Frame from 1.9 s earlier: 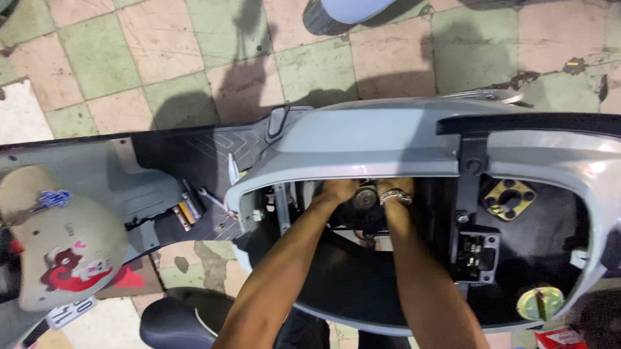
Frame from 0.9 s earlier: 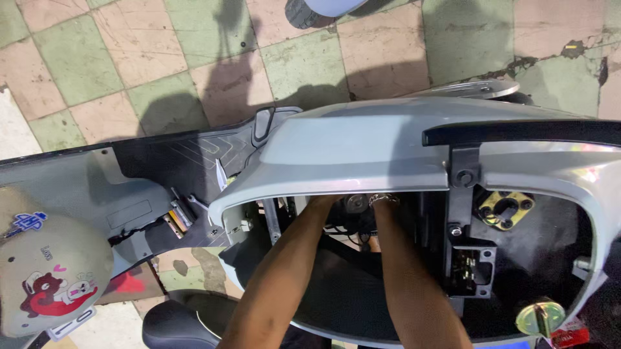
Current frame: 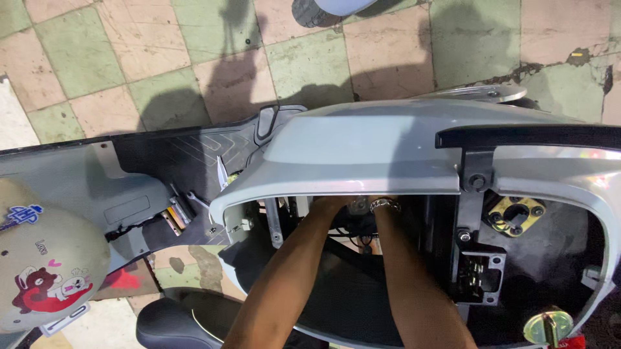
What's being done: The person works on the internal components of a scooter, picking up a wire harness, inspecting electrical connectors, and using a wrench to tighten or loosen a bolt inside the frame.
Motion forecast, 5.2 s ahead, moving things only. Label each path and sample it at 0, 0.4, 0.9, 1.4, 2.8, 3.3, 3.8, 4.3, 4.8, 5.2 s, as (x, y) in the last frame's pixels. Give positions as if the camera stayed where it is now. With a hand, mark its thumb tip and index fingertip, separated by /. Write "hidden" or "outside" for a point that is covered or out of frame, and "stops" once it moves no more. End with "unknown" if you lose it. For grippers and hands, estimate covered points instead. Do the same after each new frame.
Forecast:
left hand: (338, 167)/(344, 150) (363, 173)/(354, 154) (353, 157)/(343, 146) (355, 155)/(346, 145) (356, 176)/(352, 172) (353, 177)/(352, 173) (364, 164)/(358, 158) (363, 163)/(357, 156) (360, 170)/(356, 164) (358, 176)/(352, 168)
right hand: (369, 153)/(366, 146) (362, 160)/(376, 156) (368, 162)/(379, 160) (375, 167)/(384, 163) (371, 166)/(379, 161) (373, 167)/(380, 160) (374, 168)/(381, 165) (375, 170)/(384, 163) (374, 177)/(383, 177) (375, 173)/(384, 176)

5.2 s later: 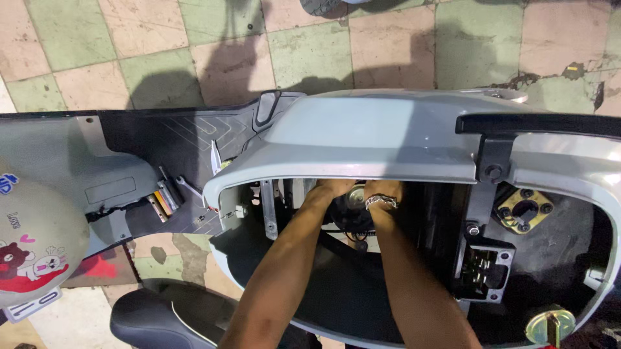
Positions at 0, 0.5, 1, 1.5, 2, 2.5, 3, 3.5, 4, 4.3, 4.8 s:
metal carburetor with round cap: (357, 196) (357, 197) (357, 195) (356, 195) (356, 195) (357, 194) (357, 194) (361, 199) (362, 183) (357, 195) (356, 193)
left hand: (356, 170)/(350, 163) (351, 167)/(347, 165) (351, 166)/(348, 165) (350, 166)/(347, 165) (350, 167)/(346, 166) (354, 167)/(344, 164) (353, 174)/(353, 167) (356, 175)/(356, 168) (352, 166)/(349, 156) (341, 168)/(341, 153) (333, 184)/(327, 159)
right hand: (374, 168)/(382, 173) (372, 170)/(381, 173) (371, 170)/(381, 179) (371, 171)/(382, 178) (370, 168)/(381, 177) (371, 172)/(382, 180) (370, 168)/(377, 173) (380, 158)/(385, 160) (378, 163)/(381, 164) (380, 172)/(382, 173) (359, 206)/(369, 200)

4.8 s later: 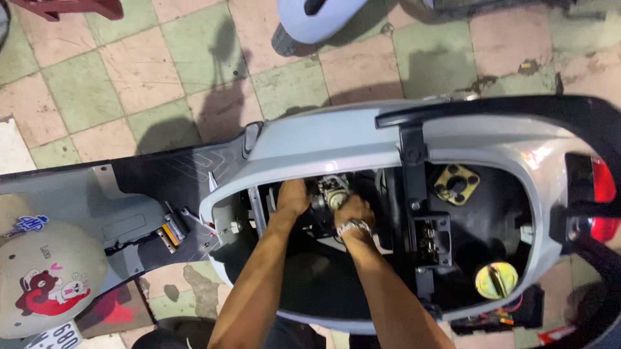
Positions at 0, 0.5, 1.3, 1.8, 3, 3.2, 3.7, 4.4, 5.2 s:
gray rubber hose: hidden hidden hidden hidden (316, 202) (316, 199) (304, 185) stops
left hand: (314, 191)/(306, 170) (312, 196)/(302, 183) (316, 193)/(306, 189) (311, 198)/(304, 178) (315, 199)/(312, 186) (320, 199)/(305, 182) (254, 245)/(247, 230) (258, 212)/(220, 209) (247, 250)/(243, 242)
right hand: (341, 208)/(349, 202) (332, 190)/(335, 191) (331, 189)/(334, 191) (344, 198)/(351, 200) (320, 196)/(325, 198) (317, 203)/(318, 210) (332, 197)/(338, 194) outside/(352, 340) (303, 252)/(300, 241)

